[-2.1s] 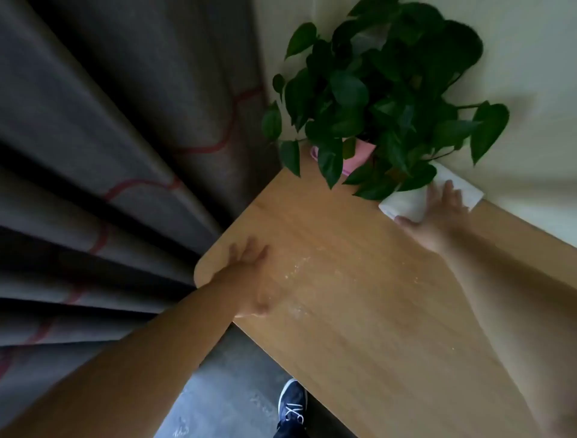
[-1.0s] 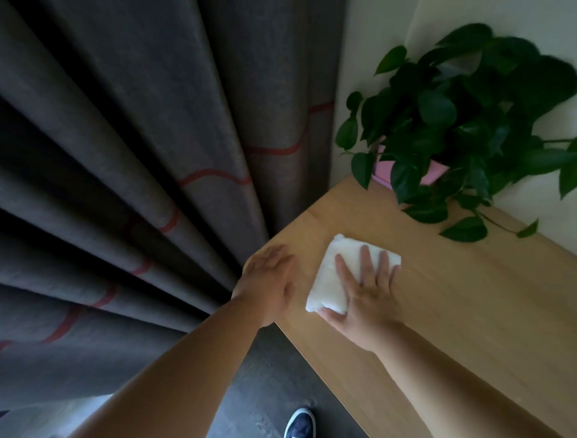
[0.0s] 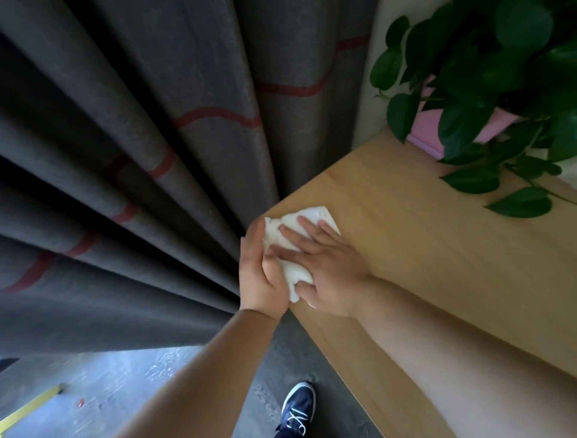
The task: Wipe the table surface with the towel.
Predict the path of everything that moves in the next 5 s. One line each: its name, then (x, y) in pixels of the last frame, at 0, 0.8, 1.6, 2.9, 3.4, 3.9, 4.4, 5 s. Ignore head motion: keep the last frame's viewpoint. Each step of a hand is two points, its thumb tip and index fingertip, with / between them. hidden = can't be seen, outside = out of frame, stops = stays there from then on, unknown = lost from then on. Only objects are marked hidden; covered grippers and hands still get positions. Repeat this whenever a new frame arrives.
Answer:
white towel: (299, 248) (529, 264) (529, 351) outside outside (574, 334) outside outside
left hand: (265, 250)/(264, 221) (336, 292)/(303, 256) (378, 307)/(356, 263) (496, 349)/(495, 305) (522, 291)/(509, 239) (516, 288)/(508, 241) (519, 315)/(510, 271) outside
right hand: (297, 281)/(272, 246) (523, 271)/(518, 240) (534, 368)/(527, 335) outside outside (561, 378)/(532, 324) outside outside

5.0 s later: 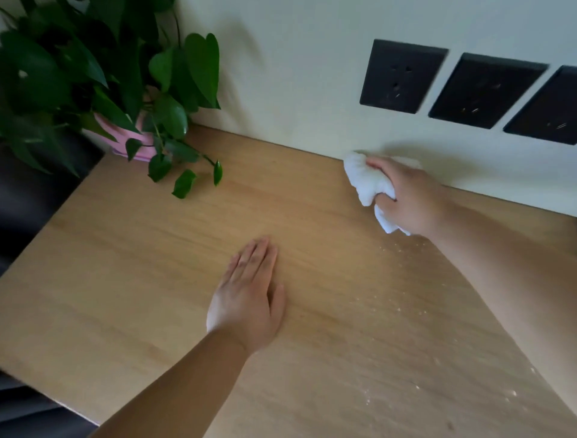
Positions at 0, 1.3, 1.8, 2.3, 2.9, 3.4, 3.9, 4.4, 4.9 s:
white towel: (379, 185) (341, 402) (269, 383) (192, 416) outside (509, 226) (438, 229) outside (561, 240)
left hand: (279, 278)/(270, 240) (191, 333)/(207, 308) (134, 350)/(156, 311) (133, 347)/(159, 310) (360, 401)/(350, 347) (375, 387)/(355, 330) (372, 382)/(355, 326) (368, 385)/(356, 329) (440, 366)/(420, 312)
right hand: (384, 196)/(361, 177) (336, 425)/(321, 372) (233, 423)/(239, 366) outside outside (534, 245)/(513, 237) (432, 256)/(409, 226) outside (559, 253)/(531, 244)

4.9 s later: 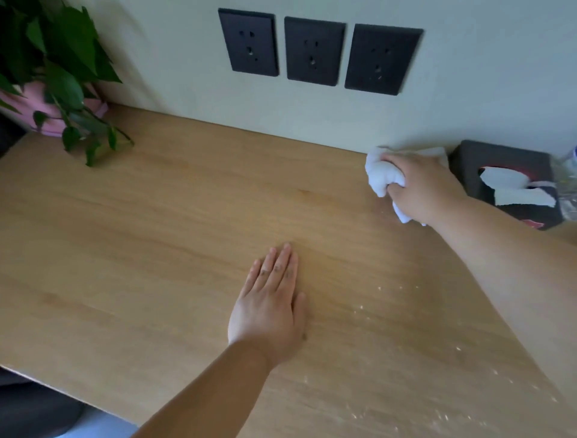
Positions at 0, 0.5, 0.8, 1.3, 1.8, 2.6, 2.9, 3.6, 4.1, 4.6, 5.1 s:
white towel: (397, 178) (381, 245) (370, 380) (427, 360) (285, 357) outside outside (539, 289) (494, 299) outside (567, 282)
left hand: (299, 289)/(291, 249) (300, 288)/(292, 249) (301, 287)/(292, 249) (293, 307)/(299, 276) (188, 344)/(202, 304) (386, 409)/(366, 342) (456, 434)/(430, 363) (451, 429)/(430, 359) (447, 425)/(424, 356) (453, 430)/(428, 357) (511, 369)/(490, 312)
right hand: (395, 188)/(379, 184) (390, 273)/(357, 271) (385, 433)/(344, 402) (430, 392)/(412, 330) (229, 394)/(251, 327) outside outside (480, 307)/(513, 255) (499, 321)/(446, 294) outside (525, 319)/(535, 265)

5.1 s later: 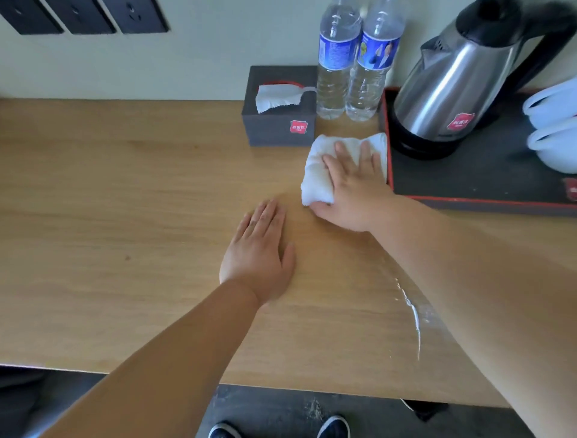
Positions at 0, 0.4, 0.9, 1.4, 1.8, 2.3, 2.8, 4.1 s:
white towel: (343, 168) (354, 233) (475, 273) (471, 248) (472, 355) (553, 262) (538, 341) outside
left hand: (289, 240)/(278, 203) (290, 239)/(279, 203) (350, 304)/(335, 262) (359, 305)/(342, 261) (362, 309)/(348, 269) (410, 318)/(396, 274) (410, 319)/(395, 277) (407, 323)/(392, 287)
right hand: (314, 204)/(328, 162) (337, 263)/(324, 235) (481, 269)/(468, 275) (452, 265)/(444, 230) (480, 370)/(446, 345) (533, 296)/(525, 245) (546, 362)/(516, 329) (564, 387)/(544, 323)

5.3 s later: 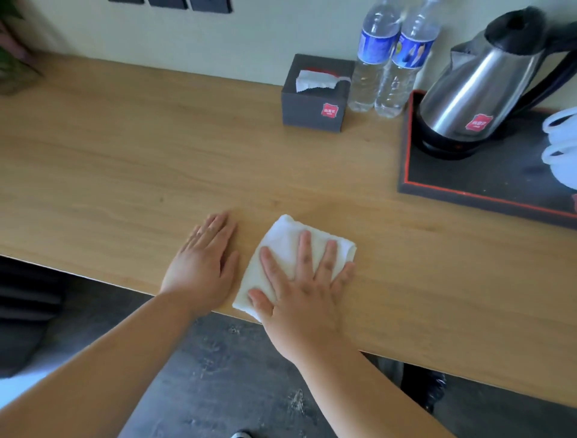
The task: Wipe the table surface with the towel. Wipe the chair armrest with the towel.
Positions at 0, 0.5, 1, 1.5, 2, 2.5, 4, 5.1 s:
white towel: (292, 267) (344, 223) (208, 273) (214, 255) (59, 256) hidden hidden outside
left hand: (230, 250)/(228, 216) (204, 238)/(207, 216) (165, 240)/(173, 215) (153, 238)/(153, 216) outside/(16, 229) unknown
right hand: (253, 286)/(265, 245) (343, 248)/(330, 225) (223, 295)/(204, 296) (221, 280)/(209, 280) (67, 244)/outside unknown

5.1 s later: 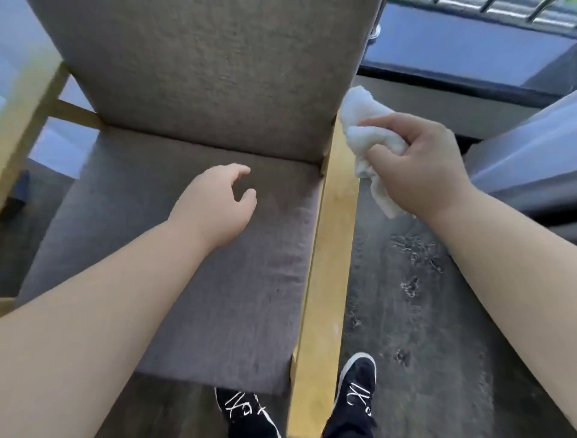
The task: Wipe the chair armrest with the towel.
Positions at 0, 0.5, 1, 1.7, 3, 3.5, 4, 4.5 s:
white towel: (374, 146) (340, 137) (335, 147) (326, 212) (308, 395) (358, 412) (339, 271) (334, 188)
left hand: (250, 190)/(246, 169) (274, 225)/(266, 193) (274, 228)/(265, 197) (268, 262)/(260, 226) (271, 335)/(255, 295) (270, 339)/(257, 292) (265, 305)/(256, 263) (265, 247)/(257, 209)
right hand: (380, 147)/(356, 123) (330, 159)/(323, 124) (324, 181)/(320, 153) (314, 248)/(310, 220) outside/(294, 423) (369, 411)/(355, 352) (349, 216)/(350, 230) (338, 210)/(326, 169)

